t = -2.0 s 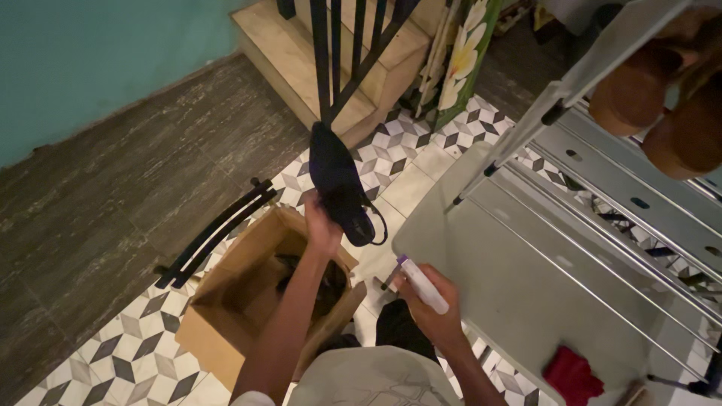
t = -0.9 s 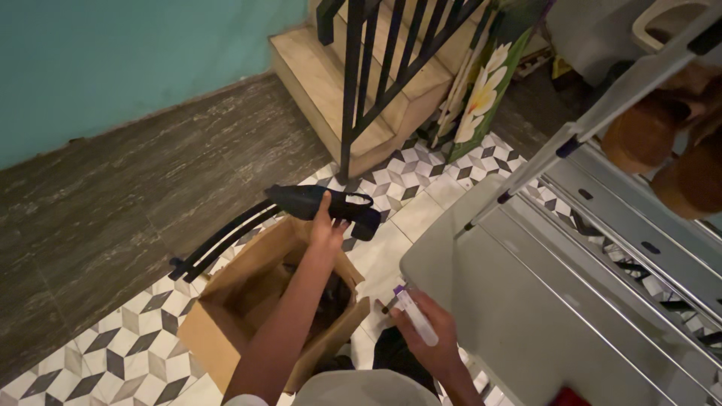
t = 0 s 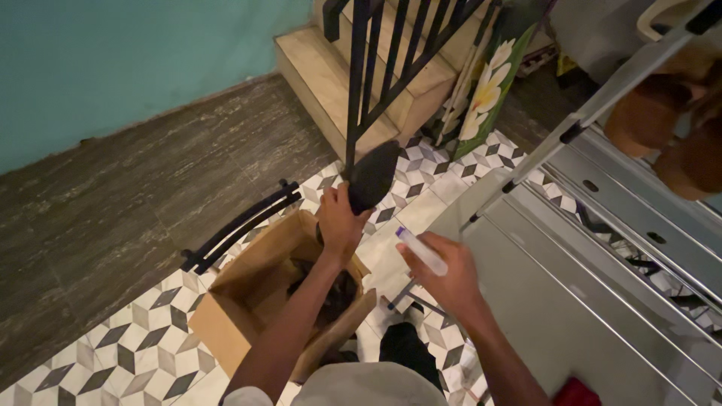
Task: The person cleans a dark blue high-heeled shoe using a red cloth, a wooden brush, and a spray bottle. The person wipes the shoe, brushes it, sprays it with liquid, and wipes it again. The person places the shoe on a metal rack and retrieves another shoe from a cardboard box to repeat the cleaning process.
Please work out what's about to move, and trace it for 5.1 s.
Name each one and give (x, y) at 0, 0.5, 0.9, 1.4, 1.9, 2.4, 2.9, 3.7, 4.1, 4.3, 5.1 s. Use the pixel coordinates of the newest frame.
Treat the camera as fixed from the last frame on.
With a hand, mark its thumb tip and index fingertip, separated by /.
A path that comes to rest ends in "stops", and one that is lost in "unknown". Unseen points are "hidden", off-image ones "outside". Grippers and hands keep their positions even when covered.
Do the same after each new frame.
dark blue slingback shoe: (367, 186) (368, 186) (368, 189) (362, 197) (354, 190) (367, 199) (356, 234) (317, 250) (327, 254) (340, 257) (357, 272)
clear spray bottle with purple nozzle: (422, 255) (428, 266) (443, 276) (438, 302) (428, 323) (459, 326) (451, 334) (474, 250) (495, 217) (502, 197) (483, 176)
left hand: (372, 211)/(346, 182) (369, 215)/(347, 186) (367, 218)/(345, 190) (370, 218)/(342, 196) (343, 194)/(346, 192) (350, 209)/(358, 206) (349, 229)/(369, 232) (286, 244)/(309, 237) (297, 249)/(324, 245) (313, 249)/(338, 246) (333, 257)/(356, 258)
right hand: (402, 249)/(407, 252) (408, 253)/(409, 257) (427, 260)/(428, 246) (417, 284)/(416, 276) (406, 310)/(410, 297) (436, 305)/(435, 300) (434, 314)/(433, 303) (477, 230)/(489, 226) (518, 189)/(536, 181) (521, 169)/(538, 166) (480, 192)/(532, 166)

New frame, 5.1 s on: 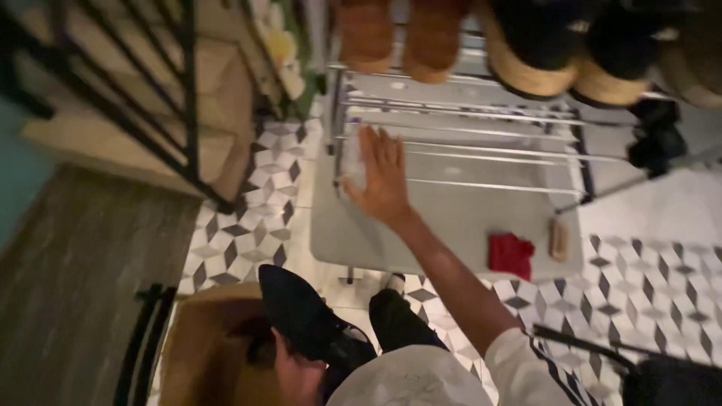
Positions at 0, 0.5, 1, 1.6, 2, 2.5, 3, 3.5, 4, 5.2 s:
dark blue slingback shoe: (307, 320) (350, 283) (444, 276) (438, 264) (436, 255) (403, 242) (409, 239) (399, 241) (380, 247) (452, 280)
red cloth: (510, 255) (510, 255) (521, 259) (555, 333) (516, 341) (451, 342) (431, 345) (415, 337) (510, 348) (512, 328)
left hand: (275, 329)/(296, 308) (320, 287)/(341, 273) (414, 274)/(448, 255) (409, 272)/(433, 252) (411, 273)/(447, 259) (372, 266)/(416, 258) (373, 263)/(417, 261) (363, 265)/(401, 254) (345, 260)/(377, 240) (416, 292)/(449, 287)
right hand: (345, 181)/(366, 132) (474, 275)/(498, 244) (493, 283)/(501, 250) (519, 332)/(519, 304) (485, 331)/(478, 303) (439, 340)/(427, 302) (423, 338)/(418, 301) (419, 341)/(406, 306) (513, 333)/(516, 312) (458, 312)/(453, 302)

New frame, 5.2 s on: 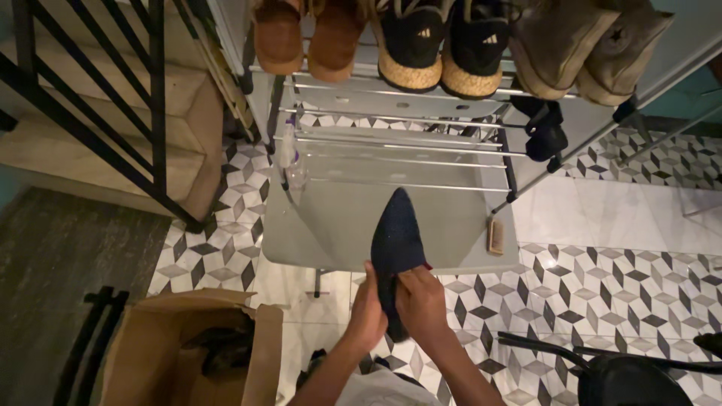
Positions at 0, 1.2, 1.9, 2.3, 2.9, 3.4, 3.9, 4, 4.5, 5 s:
dark blue slingback shoe: (397, 253) (349, 249) (351, 248) (352, 246) (324, 251) (333, 258) (342, 258) (337, 262) (349, 268) (349, 264)
red cloth: (426, 268) hidden hidden (361, 274) (346, 273) (347, 282) hidden hidden hidden hidden
left hand: (364, 264)/(397, 261) (318, 270)/(346, 259) (318, 269)/(350, 261) (317, 255)/(355, 257) (297, 268)/(325, 254) (302, 280)/(337, 274) (305, 279)/(345, 276) (309, 284)/(345, 282) (317, 284)/(349, 282) (321, 283)/(352, 282)
right hand: (400, 278)/(394, 269) (312, 279)/(324, 237) (307, 274)/(325, 237) (309, 306)/(332, 266) (294, 314)/(312, 268) (298, 307)/(309, 269) (302, 309)/(316, 264) (302, 304)/(316, 268) (312, 302)/(331, 290) (312, 300)/(326, 284)

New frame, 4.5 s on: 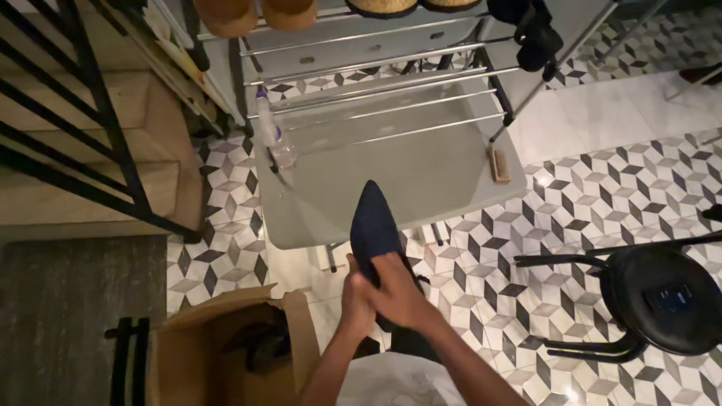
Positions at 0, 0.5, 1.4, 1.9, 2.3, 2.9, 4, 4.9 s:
dark blue slingback shoe: (375, 237) (375, 233) (350, 228) (349, 220) (345, 227) (361, 230) (363, 240) (382, 257)
red cloth: hidden hidden (367, 247) (364, 239) (365, 259) (414, 225) (359, 198) (384, 186)
left hand: (349, 261)/(379, 251) (354, 258)/(382, 249) (324, 251)/(352, 237) (323, 241)/(349, 227) (318, 240)/(350, 229) (339, 242)/(346, 224) (368, 257)/(363, 235) (375, 274)/(367, 248)
right hand: (353, 278)/(366, 262) (354, 276)/(361, 257) (365, 290)/(357, 258) (365, 264)/(354, 244) (375, 289)/(361, 264) (426, 221)/(429, 192) (352, 226)/(369, 176) (376, 208)/(400, 164)

